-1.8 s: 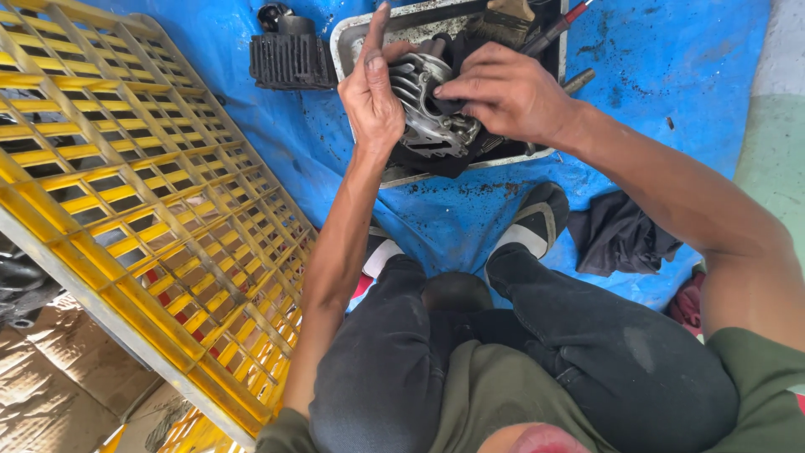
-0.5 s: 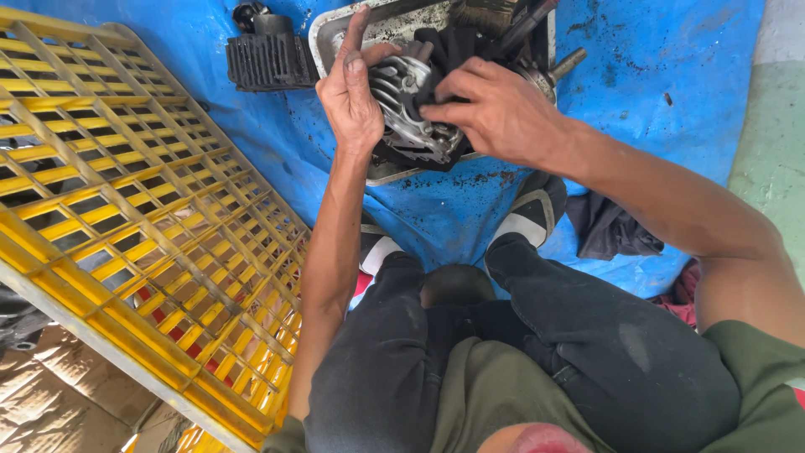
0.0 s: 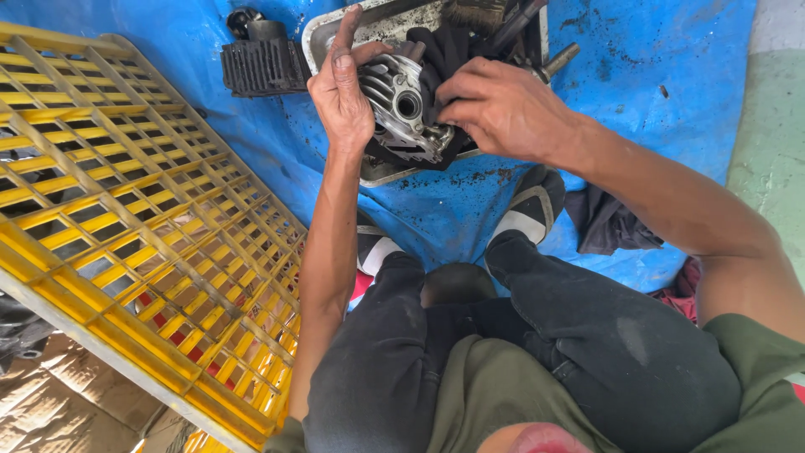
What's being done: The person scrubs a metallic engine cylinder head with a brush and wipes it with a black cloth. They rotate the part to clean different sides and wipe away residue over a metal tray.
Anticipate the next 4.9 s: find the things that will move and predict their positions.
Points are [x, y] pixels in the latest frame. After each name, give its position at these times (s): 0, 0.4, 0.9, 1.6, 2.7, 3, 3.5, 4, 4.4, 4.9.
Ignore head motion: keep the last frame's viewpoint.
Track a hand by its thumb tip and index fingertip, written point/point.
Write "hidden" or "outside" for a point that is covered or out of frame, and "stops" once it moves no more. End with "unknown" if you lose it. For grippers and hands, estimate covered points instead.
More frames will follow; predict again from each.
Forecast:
black wiping cloth: [444, 60] [446, 67] [420, 61] [416, 61] [419, 55] [417, 52] [456, 60] [416, 54] stops
left hand: [342, 55]/[353, 11] [372, 49]/[374, 5] [355, 47]/[364, 10] [352, 44]/[365, 8] [352, 45]/[369, 4] [346, 41]/[365, 1] [347, 43]/outside [345, 43]/[363, 0] stops
right hand: [469, 128]/[443, 116] [459, 141]/[444, 129] [428, 120]/[412, 76] [434, 131]/[419, 85] [433, 113]/[417, 67] [432, 114]/[411, 67] [457, 107]/[445, 85] [419, 107]/[410, 62] [420, 114]/[409, 68] [432, 109]/[413, 65]

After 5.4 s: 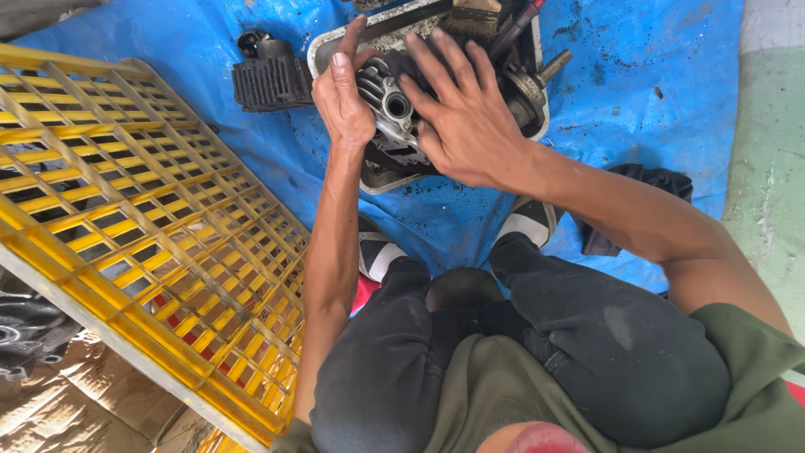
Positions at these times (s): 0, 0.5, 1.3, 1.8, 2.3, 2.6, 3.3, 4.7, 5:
black wiping cloth: [413, 68] [424, 67] [422, 69] [422, 68] [425, 66] [423, 66] [422, 66] [432, 52] [457, 91]
right hand: [423, 131]/[407, 80] [419, 143]/[408, 87] [421, 142]/[409, 88] [420, 148]/[410, 92] [420, 149]/[412, 95] [419, 152]/[413, 94] [406, 127]/[400, 74] [408, 100]/[399, 76] [464, 76]/[458, 59]

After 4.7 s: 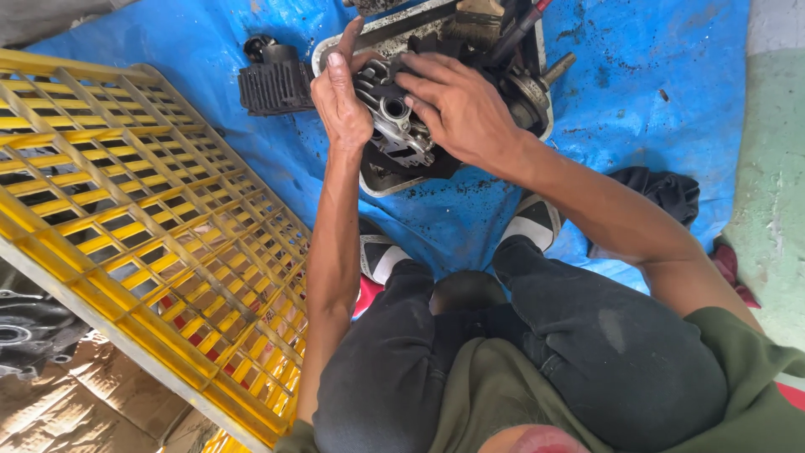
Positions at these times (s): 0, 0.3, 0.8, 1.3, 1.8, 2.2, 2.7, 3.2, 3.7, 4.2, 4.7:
silver finned cylinder head: [394, 115] [399, 111] [394, 114] [384, 104] [379, 109] [382, 109] [377, 100] [381, 95] stops
black wiping cloth: [434, 57] [459, 95] [427, 88] [423, 86] [429, 78] [419, 94] [438, 83] [451, 84] [452, 86] [455, 76] [456, 78]
left hand: [330, 57]/[356, 18] [331, 55]/[353, 16] [335, 54]/[361, 19] [326, 32]/[357, 2] [326, 38]/[356, 9] [327, 37]/[357, 12] [318, 28]/[353, 9] [317, 28]/[364, 36] [322, 28]/[366, 34] [352, 43]/[350, 4] [336, 27]/[349, 6]
right hand: [410, 104]/[402, 80] [466, 80]/[459, 63] [427, 103]/[416, 80] [452, 126]/[414, 107] [434, 138]/[397, 122] [432, 120]/[412, 114] [422, 147]/[396, 134] [427, 152]/[410, 143] [434, 149]/[407, 145] [401, 141]/[388, 129] [402, 142]/[398, 131]

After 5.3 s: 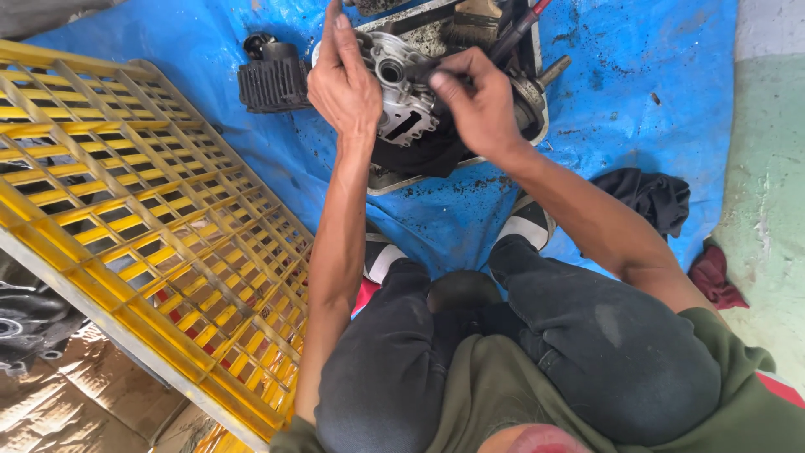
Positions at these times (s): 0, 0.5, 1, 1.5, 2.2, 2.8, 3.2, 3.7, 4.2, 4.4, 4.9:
silver finned cylinder head: [399, 88] [404, 88] [404, 101] [394, 104] [407, 116] [417, 116] [414, 118] [411, 114] [405, 114] stops
black wiping cloth: [443, 88] [452, 84] [447, 94] [441, 104] [460, 87] [503, 78] [446, 139] stops
wooden brush with red tip: [474, 20] [474, 20] [474, 20] [474, 20] [474, 20] [474, 20] [483, 20] [494, 20] [491, 89] [478, 107] [447, 118]
left hand: [340, 24]/outside [351, 33]/[331, 1] [348, 53]/[336, 17] [339, 59]/[331, 27] [365, 73]/[349, 32] [369, 75]/[365, 43] [346, 81]/[366, 42] [345, 74]/[353, 31] [355, 72]/[359, 32] [355, 70]/[358, 31] [351, 64]/[355, 24]
right hand: [435, 84]/[441, 78] [445, 89]/[448, 77] [432, 112]/[441, 94] [431, 125]/[429, 110] [435, 114]/[433, 98] [493, 70]/[490, 52] [498, 25]/[524, 12] [489, 35]/[499, 15] [450, 116]/[470, 81] [447, 130]/[457, 96] [440, 142]/[445, 111]

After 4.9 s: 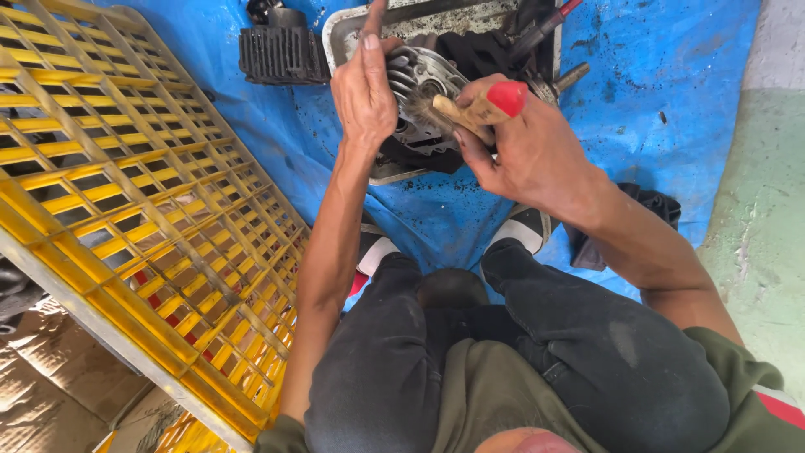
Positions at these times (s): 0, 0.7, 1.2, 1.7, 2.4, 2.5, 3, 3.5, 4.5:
wooden brush with red tip: [465, 111] [497, 77] [468, 86] [489, 78] [519, 51] [505, 52] [458, 86] [471, 89] [486, 84]
left hand: [368, 40]/outside [416, 140]/[424, 61] [418, 131]/[417, 56] [425, 118]/[411, 46] [424, 109]/[396, 70] [426, 109]/[397, 70] [430, 115]/[404, 71] stops
right hand: [457, 136]/[469, 103] [465, 108]/[485, 66] [459, 116]/[465, 75] [481, 112]/[482, 71] [504, 67]/[513, 42] [498, 73]/[505, 42] [475, 110]/[466, 80] [479, 112]/[478, 81] [480, 112]/[489, 73]

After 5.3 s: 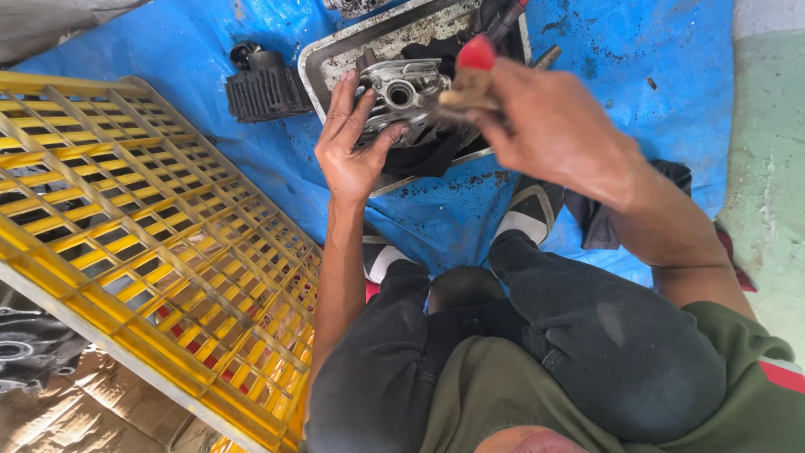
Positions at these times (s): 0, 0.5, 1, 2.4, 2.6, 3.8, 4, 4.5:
black wiping cloth: [440, 143] [440, 143] [440, 143] [443, 84] [440, 81] [444, 70] [440, 79] [445, 77]
wooden brush with red tip: [468, 88] outside [454, 10] [443, 31] stops
right hand: [470, 116]/[463, 76] [499, 3]/outside [485, 31]/[498, 11] [444, 126]/[425, 110] [439, 127]/[418, 112] [427, 114]/[410, 92] [416, 118]/[396, 97] [427, 122]/[406, 111]

